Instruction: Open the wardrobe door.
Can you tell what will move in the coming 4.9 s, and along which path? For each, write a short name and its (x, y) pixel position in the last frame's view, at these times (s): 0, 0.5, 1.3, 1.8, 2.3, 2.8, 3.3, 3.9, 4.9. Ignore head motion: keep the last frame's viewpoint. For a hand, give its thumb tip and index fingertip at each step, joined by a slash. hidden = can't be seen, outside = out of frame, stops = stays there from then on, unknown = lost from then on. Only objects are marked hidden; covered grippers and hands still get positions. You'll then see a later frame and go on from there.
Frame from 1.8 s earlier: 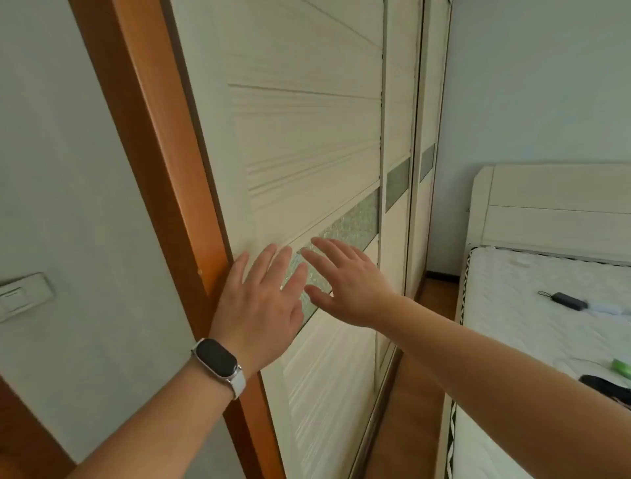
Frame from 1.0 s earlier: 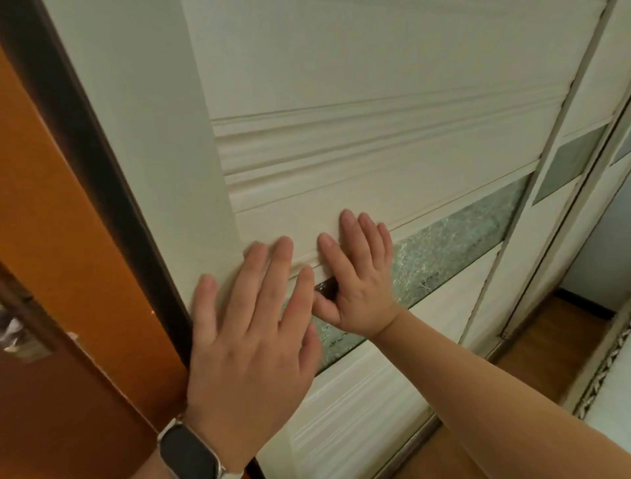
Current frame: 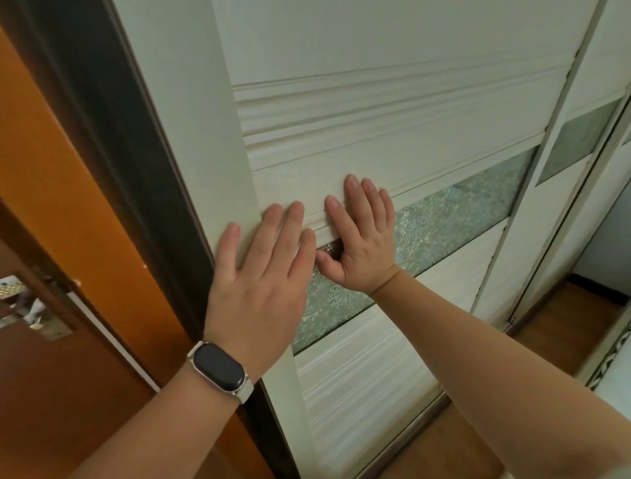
cream sliding wardrobe door: (414, 198) (472, 171) (511, 153) (544, 139) (559, 132) (563, 128) (593, 114) (606, 104) (495, 340)
left hand: (295, 270)/(301, 225) (354, 232)/(356, 204) (413, 202)/(414, 182) (453, 185)/(452, 168) (477, 171)/(474, 155) (482, 168)/(479, 152) (518, 153)/(515, 137) (541, 148)/(535, 133) (502, 200)/(506, 181)
right hand: (314, 240)/(330, 184) (370, 216)/(389, 166) (416, 195)/(436, 148) (454, 174)/(466, 142) (471, 168)/(486, 136) (478, 165)/(494, 132) (512, 150)/(526, 120) (540, 137)/(560, 104) (530, 177)/(534, 160)

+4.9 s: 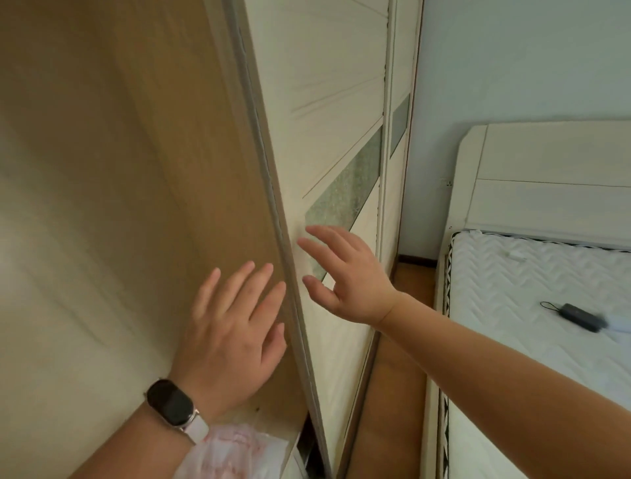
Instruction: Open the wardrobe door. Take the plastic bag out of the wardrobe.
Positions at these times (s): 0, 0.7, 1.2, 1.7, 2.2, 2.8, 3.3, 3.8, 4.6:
white plastic bag with red print: (235, 454) (235, 454) (235, 454) (235, 454) outside outside outside outside outside
left hand: (275, 323)/(274, 286) outside outside outside outside outside outside outside outside
right hand: (303, 269)/(302, 238) outside/(149, 448) outside outside outside outside outside outside outside

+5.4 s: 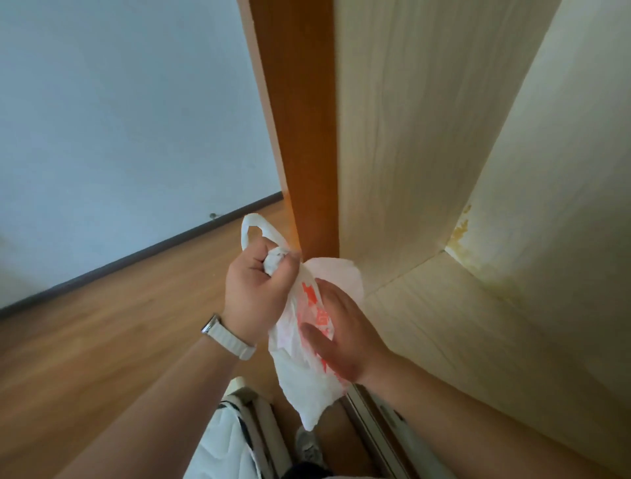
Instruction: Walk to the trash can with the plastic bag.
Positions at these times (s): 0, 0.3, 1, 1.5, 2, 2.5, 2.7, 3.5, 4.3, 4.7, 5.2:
white plastic bag with red print: (301, 336) (242, 356) (49, 269) outside outside (4, 173) outside outside outside outside outside
left hand: (295, 246)/(284, 266) (219, 262)/(208, 287) (55, 219)/(51, 240) outside outside outside outside outside outside outside outside
right hand: (293, 317)/(302, 285) (237, 339)/(239, 299) (93, 280)/(87, 248) (10, 262)/(8, 239) (5, 225)/outside outside outside outside outside outside outside

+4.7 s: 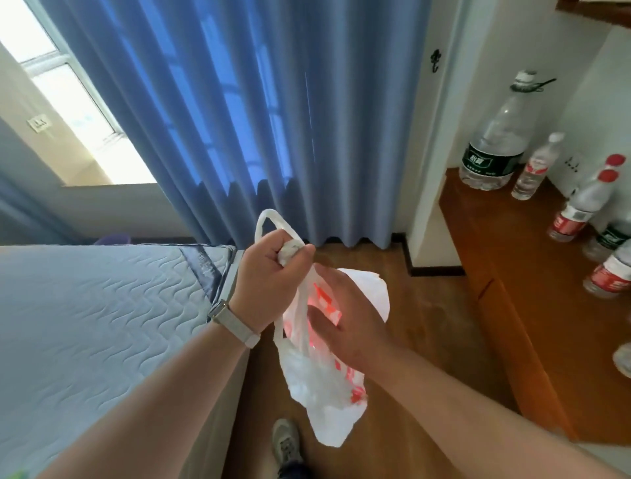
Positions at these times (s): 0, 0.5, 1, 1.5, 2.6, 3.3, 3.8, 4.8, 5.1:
white plastic bag with red print: (315, 341) (254, 225) (227, 176) (231, 132) (151, 117) (119, 117) (81, 128) (36, 156) (44, 170)
left hand: (307, 244)/(278, 266) (250, 160)/(235, 172) (217, 124)/(205, 136) (217, 92)/(208, 106) (126, 87)/(129, 100) (89, 95)/(93, 94) (49, 109)/(50, 112) (6, 143)/(3, 144) (14, 161)/(13, 161)
right hand: (301, 303)/(308, 266) (247, 203)/(255, 183) (221, 166)/(224, 149) (222, 123)/(219, 117) (145, 120)/(138, 112) (113, 123)/(103, 117) (75, 133)/(67, 130) (32, 159)/(27, 160) (44, 175)/(39, 175)

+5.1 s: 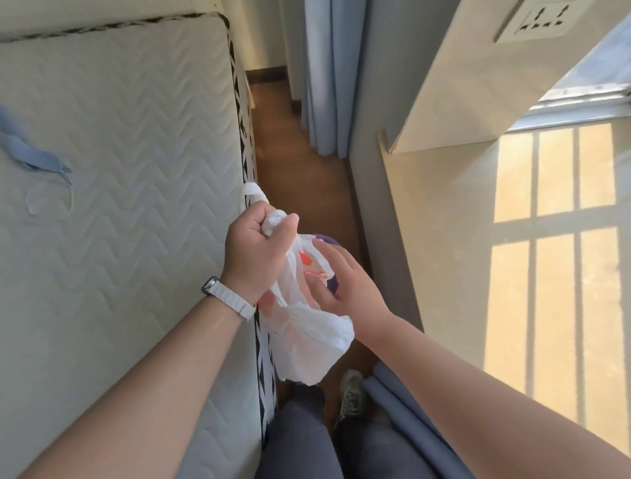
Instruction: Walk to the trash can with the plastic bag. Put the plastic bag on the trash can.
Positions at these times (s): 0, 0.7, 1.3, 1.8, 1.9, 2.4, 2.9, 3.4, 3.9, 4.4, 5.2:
white plastic bag with red print: (301, 306) (306, 269) (307, 281) (310, 282) (310, 282) (316, 279) (312, 282) (313, 276) (316, 280) stops
left hand: (290, 213)/(269, 238) (307, 226)/(299, 238) (308, 250)/(298, 258) (306, 247)/(299, 258) (306, 248)/(300, 258) (305, 254)/(298, 260) (320, 257)/(317, 264) (301, 235)/(300, 241) (309, 242)/(306, 247) (313, 246)/(309, 250) (318, 259)/(319, 255)
right hand: (309, 274)/(312, 243) (310, 253)/(314, 238) (315, 269)/(314, 257) (317, 285)/(315, 281) (323, 282)/(322, 281) (336, 277)/(337, 265) (312, 277)/(316, 267) (320, 299)/(316, 296) (327, 285)/(324, 288) (315, 286)/(317, 273) (325, 276)/(328, 267)

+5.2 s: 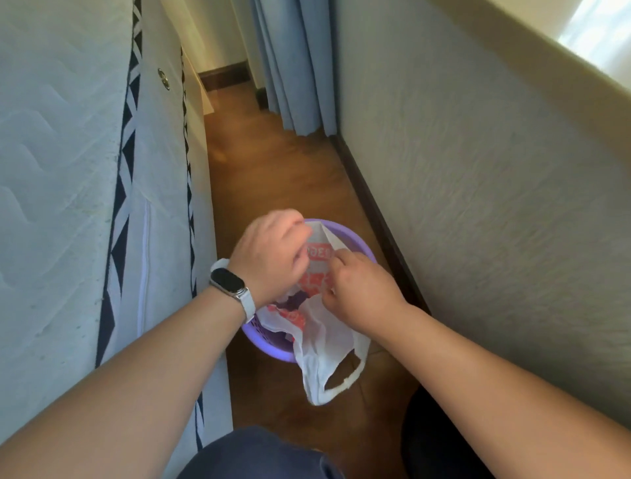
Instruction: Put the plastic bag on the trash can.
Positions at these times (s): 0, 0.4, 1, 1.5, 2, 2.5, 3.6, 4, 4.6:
white plastic bag with red print: (311, 296) (310, 288) (327, 272) (320, 267) (319, 272) (316, 272) (311, 289) (312, 245) (310, 242)
left hand: (301, 243)/(303, 234) (282, 267)/(283, 240) (289, 246)/(284, 215) (290, 239)/(289, 224) (301, 246)/(301, 215) (306, 276)/(304, 254) (270, 357)/(260, 358) (283, 308)/(285, 298) (288, 307)/(281, 310)
right hand: (324, 284)/(330, 267) (351, 282)/(343, 266) (394, 254)/(395, 256) (376, 234)/(370, 224) (346, 276)/(341, 238) (336, 279)/(335, 260) (349, 349)/(362, 359) (353, 300)/(351, 300) (344, 297)/(352, 297)

